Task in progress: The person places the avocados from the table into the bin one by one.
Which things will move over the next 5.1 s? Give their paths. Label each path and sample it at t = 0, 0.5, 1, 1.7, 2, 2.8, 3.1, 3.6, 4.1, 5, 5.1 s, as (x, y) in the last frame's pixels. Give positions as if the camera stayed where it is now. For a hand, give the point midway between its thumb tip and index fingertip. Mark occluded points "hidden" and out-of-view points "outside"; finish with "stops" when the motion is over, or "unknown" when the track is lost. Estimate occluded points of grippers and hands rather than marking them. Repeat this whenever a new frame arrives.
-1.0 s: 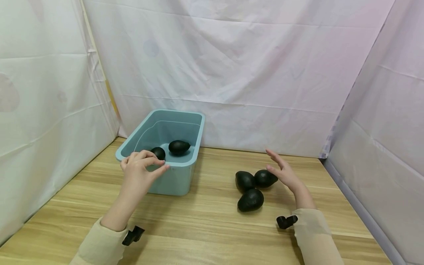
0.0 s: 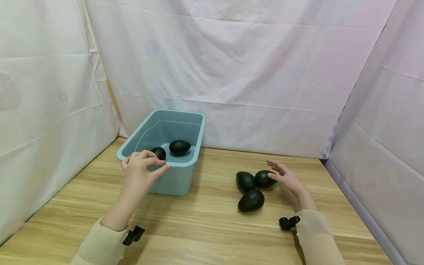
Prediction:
dark green avocado: (266, 179) (266, 179) (266, 179) (267, 178) (267, 178) (268, 177) (268, 175) (268, 174) (267, 172) (264, 169) (263, 169)
right hand: (270, 167) (268, 171) (268, 172) (266, 177) (266, 178) (267, 176) (268, 174) (267, 171) (267, 170) (264, 167) (263, 166)

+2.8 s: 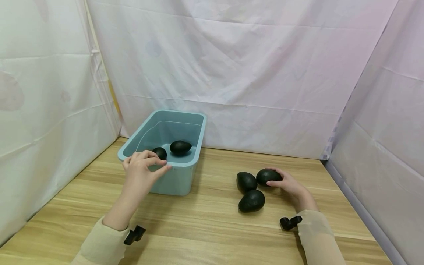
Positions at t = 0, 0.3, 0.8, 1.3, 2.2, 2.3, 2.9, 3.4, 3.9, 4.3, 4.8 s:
dark green avocado: (268, 177) (269, 176) (268, 174) (268, 172) (265, 169) (264, 169) (262, 166) (260, 164) (259, 162) (256, 159) (246, 154)
right hand: (268, 176) (269, 174) (268, 172) (267, 170) (264, 167) (264, 167) (261, 164) (259, 162) (258, 160) (254, 157) (245, 152)

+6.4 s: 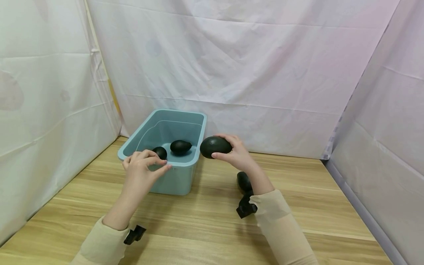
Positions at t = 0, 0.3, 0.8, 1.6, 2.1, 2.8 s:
dark green avocado: (216, 147) (211, 146) (205, 145) (195, 143) (187, 142) (180, 142)
right hand: (213, 145) (208, 144) (201, 142) (190, 141) (184, 140) (176, 140)

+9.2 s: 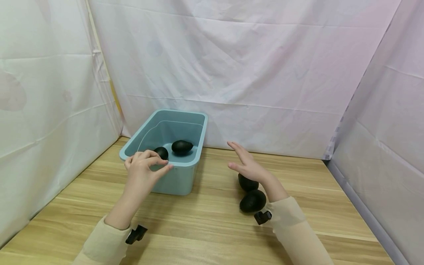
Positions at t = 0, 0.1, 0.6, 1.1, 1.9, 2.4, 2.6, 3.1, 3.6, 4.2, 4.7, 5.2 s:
right hand: (228, 153) (230, 153) (238, 157) (244, 160) (252, 165) (253, 169) (252, 171) (252, 173) (251, 176) (250, 178) (250, 178) (250, 175)

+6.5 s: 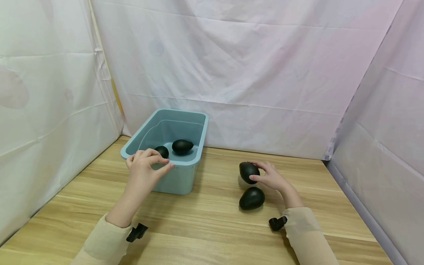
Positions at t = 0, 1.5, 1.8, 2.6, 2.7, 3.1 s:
dark green avocado: (249, 173) (247, 167) (247, 166) (243, 161) (242, 159) (235, 157)
right hand: (250, 170) (249, 164) (248, 163) (243, 158) (242, 157) (236, 155)

